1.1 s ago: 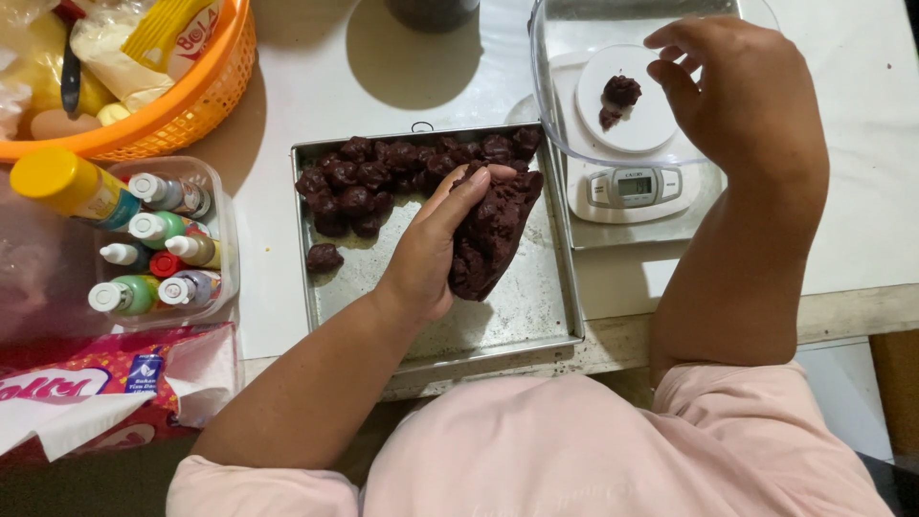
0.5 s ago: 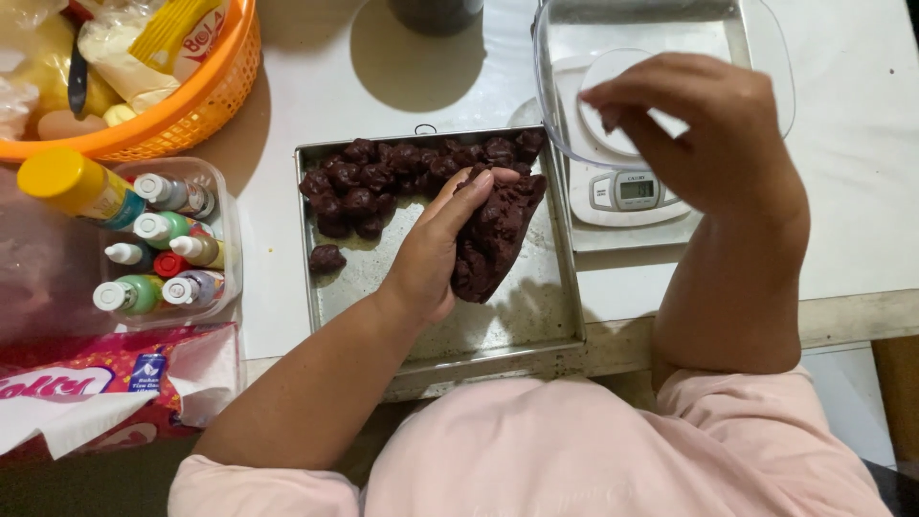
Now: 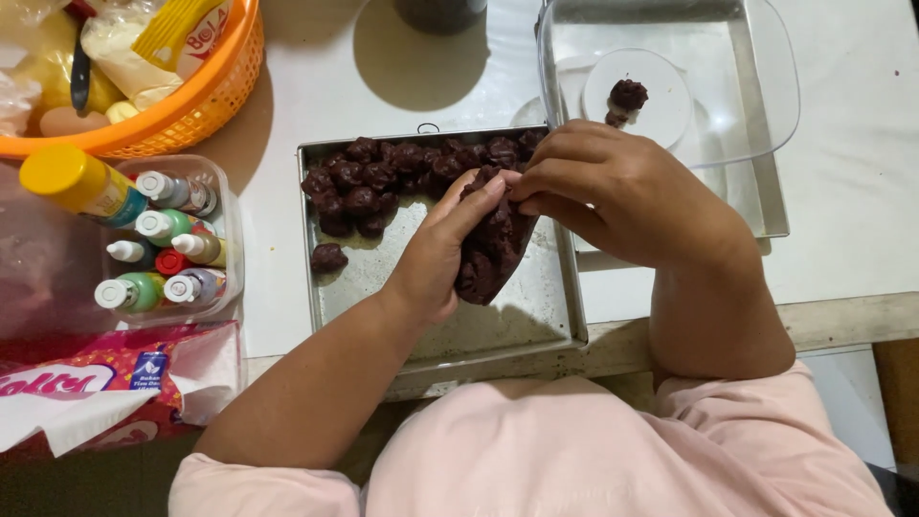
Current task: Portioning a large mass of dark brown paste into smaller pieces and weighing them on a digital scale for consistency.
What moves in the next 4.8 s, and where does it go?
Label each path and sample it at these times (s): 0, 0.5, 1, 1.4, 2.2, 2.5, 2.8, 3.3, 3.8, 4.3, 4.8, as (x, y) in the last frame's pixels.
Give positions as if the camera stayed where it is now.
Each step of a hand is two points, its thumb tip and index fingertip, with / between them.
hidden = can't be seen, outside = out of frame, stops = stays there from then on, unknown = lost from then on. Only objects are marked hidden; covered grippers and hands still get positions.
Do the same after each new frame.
large mass of dark brown paste: (492, 241) (498, 237) (499, 238) (499, 238) (500, 239) (500, 236) (455, 204) (309, 139) (388, 122) (506, 181) (517, 219)
small rounded piece of brown paste: (627, 98) (627, 98) (627, 98) (627, 98) (620, 98) (618, 98) (648, 43) (518, 177) (430, 255) stops
left hand: (499, 182)/(509, 166) (503, 190)/(515, 173) (505, 189)/(515, 173) (505, 189)/(515, 167) (506, 190)/(516, 170) (502, 185)/(512, 167) (430, 153)/(462, 143) (181, 54)/(244, 28) (296, 56)/(376, 41) (466, 116)/(526, 97) (512, 155)/(553, 171)
right hand: (523, 202)/(516, 191) (607, 102)/(615, 103) (710, 43)/(689, 41) (715, 47)/(697, 37) (615, 117)/(624, 88) (633, 104)/(630, 102) (641, 62)/(637, 17) (514, 222)/(484, 161) (462, 274)/(431, 246) (488, 242)/(537, 90) (531, 203)/(539, 182)

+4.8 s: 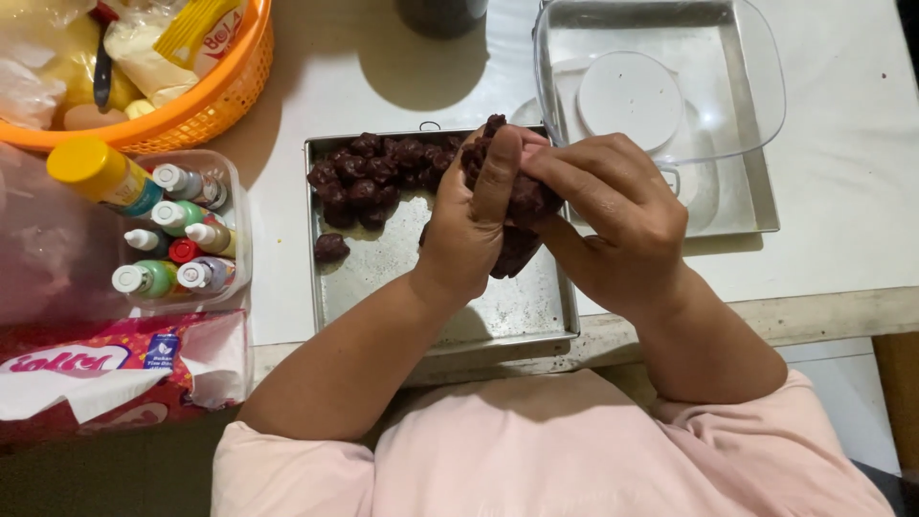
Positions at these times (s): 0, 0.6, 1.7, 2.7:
large mass of dark brown paste: (510, 198) (531, 187) (513, 187) (531, 184)
small rough chunk of brown paste: hidden (571, 202) (594, 161) (599, 188)
left hand: (505, 136)/(544, 154) (557, 156)/(557, 157) (534, 132)/(533, 136) (573, 178)/(559, 148)
right hand: (524, 184)/(530, 161) (540, 213)/(568, 173) (612, 178)/(607, 121) (575, 189)/(586, 164)

